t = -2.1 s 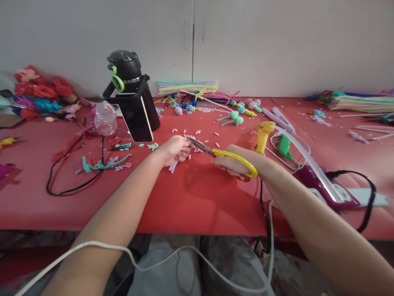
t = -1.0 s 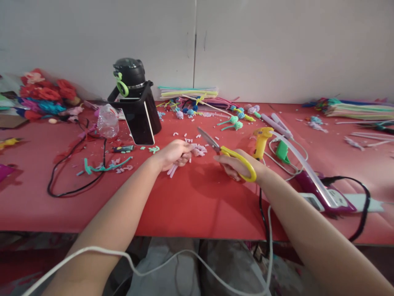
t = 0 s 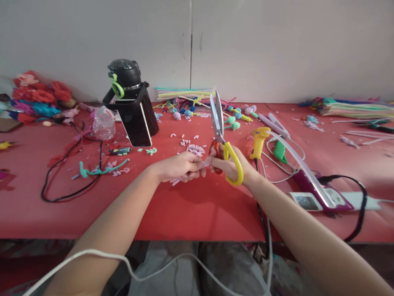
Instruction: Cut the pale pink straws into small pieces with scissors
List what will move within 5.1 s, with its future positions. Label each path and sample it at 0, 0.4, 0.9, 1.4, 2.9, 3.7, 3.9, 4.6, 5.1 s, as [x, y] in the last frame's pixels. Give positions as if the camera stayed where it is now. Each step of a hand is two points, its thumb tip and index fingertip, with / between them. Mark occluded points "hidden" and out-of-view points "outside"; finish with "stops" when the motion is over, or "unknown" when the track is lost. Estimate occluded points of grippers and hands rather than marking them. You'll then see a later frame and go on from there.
yellow-handled scissors: [223, 145] [225, 143] [218, 156] [214, 162] [216, 160] [225, 146] [220, 147] [220, 148] [223, 150]
bunch of pale pink straws: [194, 170] [196, 166] [173, 136] [181, 137] [176, 161] [191, 169] [190, 176] [196, 171] [183, 136]
left hand: [206, 167]/[204, 177] [207, 161]/[200, 173] [179, 129]/[180, 139] [185, 134]/[184, 145] [186, 146]/[188, 150] [204, 159]/[206, 167] [205, 169]/[208, 175] [208, 168]/[204, 179] [187, 135]/[184, 146]
right hand: [208, 161]/[213, 160] [208, 158]/[213, 159] [206, 162]/[223, 169] [203, 168]/[221, 172] [213, 167]/[230, 177] [205, 155]/[217, 167] [203, 164]/[212, 164] [207, 163]/[212, 163] [209, 155]/[225, 165]

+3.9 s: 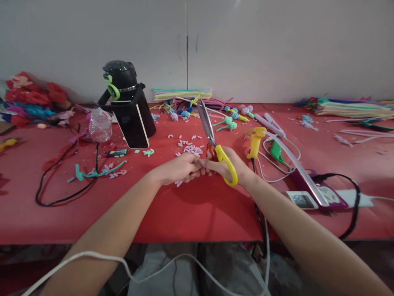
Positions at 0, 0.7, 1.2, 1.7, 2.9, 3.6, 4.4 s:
yellow-handled scissors: [217, 148] [217, 148] [220, 151] [213, 162] [216, 161] [213, 161] [221, 148]
bunch of pale pink straws: [188, 177] [193, 172] [180, 137] [178, 134] [183, 145] [183, 147] [201, 166]
left hand: [203, 170]/[206, 175] [206, 169]/[202, 180] [184, 136]/[181, 147] [181, 133]/[180, 144] [187, 144]/[183, 151] [185, 145]/[184, 152] [207, 168]/[206, 177]
right hand: [200, 165]/[210, 164] [205, 164]/[210, 163] [206, 156]/[222, 165] [202, 168]/[215, 172] [212, 168]/[226, 176] [210, 170]/[221, 173] [204, 164]/[210, 165]

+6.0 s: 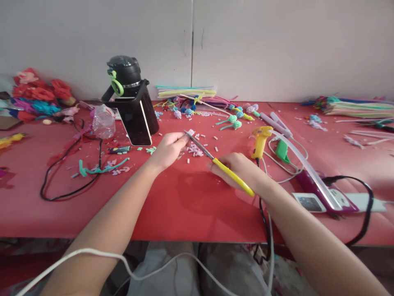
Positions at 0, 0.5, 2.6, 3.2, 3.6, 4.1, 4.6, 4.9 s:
yellow-handled scissors: [219, 164] [221, 163] [218, 160] [222, 145] [225, 145] [226, 145] [219, 159] [218, 159]
bunch of pale pink straws: [188, 135] [189, 145] [185, 147] [203, 161] [204, 159] [192, 136] [183, 125] [188, 129]
left hand: [191, 136]/[187, 147] [191, 144]/[189, 151] [190, 146]/[187, 155] [212, 165]/[212, 166] [213, 160]/[213, 161] [194, 137]/[189, 148] [184, 127]/[181, 137] [189, 131]/[181, 142]
right hand: [206, 168]/[229, 173] [211, 167]/[228, 179] [212, 169]/[229, 176] [203, 159]/[213, 165] [206, 156]/[214, 159] [211, 149]/[226, 160] [206, 165]/[223, 172] [204, 165]/[224, 173]

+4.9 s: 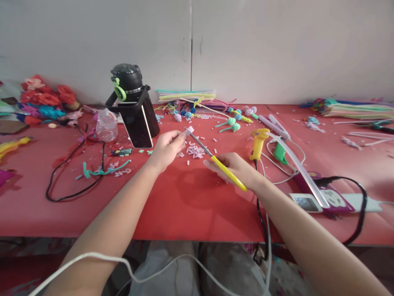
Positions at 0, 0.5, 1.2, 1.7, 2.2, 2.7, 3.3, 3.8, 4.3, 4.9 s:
yellow-handled scissors: [217, 161] [221, 164] [219, 158] [224, 154] [230, 143] [225, 150] [215, 163] stops
bunch of pale pink straws: [188, 132] [189, 143] [188, 148] [193, 146] [205, 160] [189, 136] [186, 131] [188, 134] stops
left hand: [188, 134]/[181, 144] [190, 143]/[182, 151] [191, 145]/[188, 152] [198, 145]/[193, 155] [211, 159]/[202, 168] [192, 137]/[187, 148] [187, 133]/[182, 143] [190, 136]/[185, 146] [189, 138]/[182, 148] [188, 138]/[178, 149]
right hand: [203, 166]/[222, 174] [210, 168]/[232, 182] [212, 167]/[223, 175] [210, 157]/[225, 174] [209, 155]/[217, 156] [211, 154]/[225, 162] [203, 168]/[222, 171] [205, 167]/[222, 174] stops

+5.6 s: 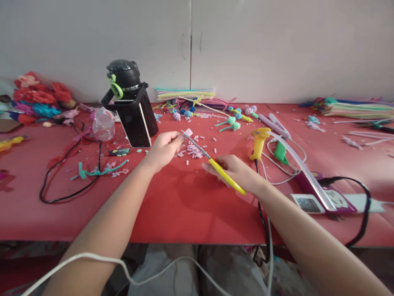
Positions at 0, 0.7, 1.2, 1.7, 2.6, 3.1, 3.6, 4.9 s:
yellow-handled scissors: [214, 164] [220, 165] [216, 160] [217, 161] [226, 144] [222, 149] [230, 144] [211, 165]
bunch of pale pink straws: [187, 133] [190, 140] [188, 147] [188, 146] [205, 163] [206, 166] [207, 161] [185, 130]
left hand: [188, 136]/[179, 147] [193, 142]/[184, 152] [191, 147]/[184, 152] [191, 145]/[185, 152] [211, 162]/[203, 171] [211, 167]/[204, 176] [208, 161]/[202, 170] [185, 132]/[178, 147]
right hand: [202, 169]/[221, 176] [216, 171]/[230, 179] [212, 169]/[226, 173] [209, 169]/[227, 178] [208, 161]/[217, 162] [208, 164]/[214, 164] [213, 159]/[218, 157] [200, 169]/[217, 176]

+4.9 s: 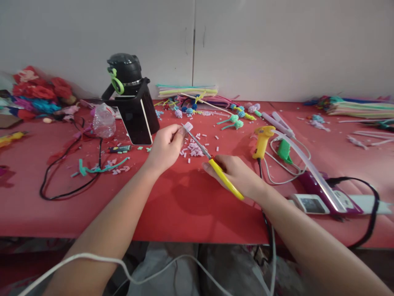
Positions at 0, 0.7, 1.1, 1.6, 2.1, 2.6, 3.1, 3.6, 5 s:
yellow-handled scissors: [214, 164] [215, 165] [222, 163] [223, 160] [222, 162] [226, 158] [228, 154] [224, 152] [224, 153]
bunch of pale pink straws: [188, 127] [190, 131] [193, 142] [192, 148] [191, 151] hidden hidden hidden hidden
left hand: [187, 129]/[180, 144] [188, 135]/[181, 147] [192, 146]/[192, 154] [192, 150]/[194, 154] [191, 148]/[192, 155] [185, 142]/[187, 146] [182, 138]/[186, 142] [192, 140]/[191, 142] [175, 141]/[178, 134]
right hand: [202, 167]/[220, 174] [207, 169]/[225, 178] [213, 167]/[233, 180] [210, 166]/[225, 176] [207, 168]/[226, 180] [211, 160]/[229, 175] [211, 153]/[233, 173] [211, 156]/[228, 168] [211, 157]/[229, 168]

